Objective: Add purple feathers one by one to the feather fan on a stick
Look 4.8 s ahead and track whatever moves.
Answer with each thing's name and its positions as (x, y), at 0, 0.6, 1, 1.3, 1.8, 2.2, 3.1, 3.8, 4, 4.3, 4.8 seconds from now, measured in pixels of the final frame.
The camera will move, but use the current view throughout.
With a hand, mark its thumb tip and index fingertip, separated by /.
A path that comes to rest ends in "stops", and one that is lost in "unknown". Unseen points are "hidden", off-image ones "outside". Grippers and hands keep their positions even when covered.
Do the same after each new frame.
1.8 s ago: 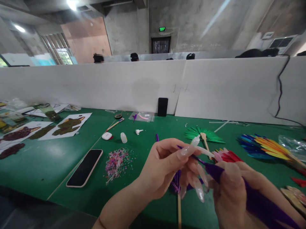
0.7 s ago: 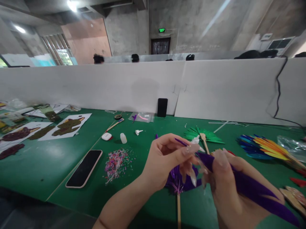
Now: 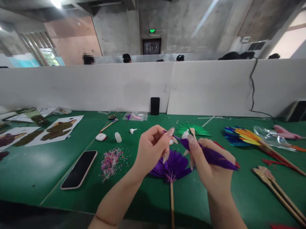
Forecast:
purple feather: (210, 156) (223, 176) (209, 189) (186, 201) (188, 194) (188, 189) (161, 152) (163, 156) stops
left hand: (174, 131)/(168, 143) (154, 155)/(154, 167) (117, 170)/(115, 174) (159, 194)/(159, 206) (177, 200)/(173, 216) (177, 193)/(177, 211) (168, 154)/(164, 158) (170, 160)/(162, 161) (169, 160)/(163, 161) (166, 157)/(159, 158) (167, 159)/(161, 160)
right hand: (189, 141)/(194, 164) (208, 165)/(212, 182) (199, 180)/(207, 201) (172, 197)/(179, 209) (187, 189)/(186, 193) (188, 185)/(187, 193) (187, 186)/(184, 182) (170, 194)/(172, 170) (170, 194)/(173, 170) (171, 194)/(174, 170) (170, 195)/(170, 171)

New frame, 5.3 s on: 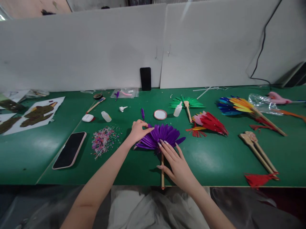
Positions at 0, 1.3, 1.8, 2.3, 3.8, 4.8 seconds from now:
left hand: (153, 129)/(149, 131) (150, 125)/(146, 128) (154, 124)/(148, 126) (158, 123)/(153, 124) (159, 124)/(155, 125) (142, 114)/(140, 116)

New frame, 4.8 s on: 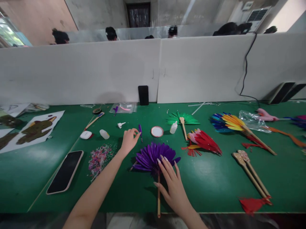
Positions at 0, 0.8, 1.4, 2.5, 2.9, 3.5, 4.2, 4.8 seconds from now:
purple feather: (140, 131) (144, 128) (158, 140) (131, 139) (124, 130) (128, 132) (119, 129) (118, 128)
left hand: (140, 133)/(138, 134) (146, 126)/(146, 129) (164, 146)/(164, 147) (139, 140)/(133, 149) (130, 127)/(125, 138) (132, 130)/(131, 138) (121, 122)/(119, 133) (127, 127)/(116, 135)
right hand: (157, 181)/(158, 162) (177, 178)/(174, 167) (161, 166)/(157, 168) (128, 174)/(127, 167) (126, 161)/(126, 161) (130, 160)/(135, 174) (122, 146)/(120, 152) (115, 138)/(119, 148)

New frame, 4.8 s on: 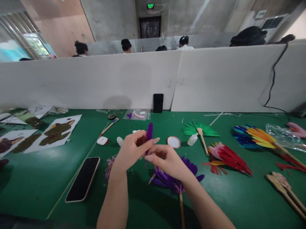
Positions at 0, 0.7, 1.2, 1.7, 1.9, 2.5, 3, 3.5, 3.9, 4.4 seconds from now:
purple feather: (149, 140) (193, 144) (196, 160) (201, 160) (199, 159) (195, 150) (197, 149) (199, 147) (197, 149) (195, 149)
left hand: (158, 140)/(146, 148) (172, 139)/(168, 148) (166, 139)/(166, 148) (167, 139)/(167, 149) (167, 138)/(167, 148) (166, 136)/(168, 145) (166, 137)/(170, 145) (173, 137)/(172, 141) (168, 135)/(170, 139) (165, 135)/(168, 140)
right hand: (147, 152)/(148, 161) (176, 136)/(168, 143) (175, 144)/(176, 157) (177, 144)/(180, 158) (177, 144)/(179, 157) (179, 137)/(179, 152) (180, 136)/(179, 152) (183, 134)/(182, 151) (180, 135)/(181, 152) (181, 136)/(179, 152)

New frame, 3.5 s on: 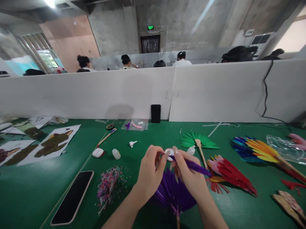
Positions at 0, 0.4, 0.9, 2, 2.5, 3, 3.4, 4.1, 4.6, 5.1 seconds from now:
purple feather: (191, 165) (189, 166) (187, 166) (191, 166) (191, 166) (193, 167) (193, 168) (200, 169) (206, 183) (224, 217)
left hand: (166, 153)/(165, 156) (161, 151)/(163, 155) (157, 150)/(161, 155) (159, 153)/(160, 144) (154, 152)/(160, 144) (160, 155)/(166, 147) (157, 154)/(163, 146) (162, 156)/(162, 145) (162, 164)/(167, 167) (168, 185)/(171, 187)
right hand: (174, 150)/(174, 168) (172, 151)/(173, 169) (172, 153)/(172, 169) (175, 149)/(176, 171) (175, 151)/(177, 172) (176, 150)/(177, 172) (174, 153)/(177, 173) (185, 154)/(182, 175) (187, 169)/(182, 181) (197, 187)/(195, 227)

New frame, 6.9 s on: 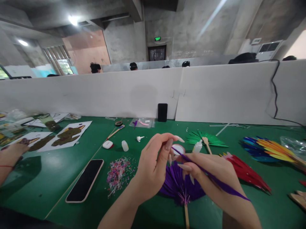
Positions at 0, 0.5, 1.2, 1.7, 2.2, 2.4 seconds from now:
purple feather: (211, 177) (215, 177) (222, 175) (217, 183) (219, 182) (220, 181)
left hand: (169, 145)/(179, 141) (171, 146)/(176, 130) (173, 149)/(178, 147) (170, 147)/(175, 131) (177, 148)/(179, 146) (171, 145)/(178, 138)
right hand: (182, 163)/(186, 175) (186, 163)/(189, 179) (193, 162)/(197, 186) (187, 167)/(187, 178) (191, 163)/(183, 156) (191, 163)/(186, 165)

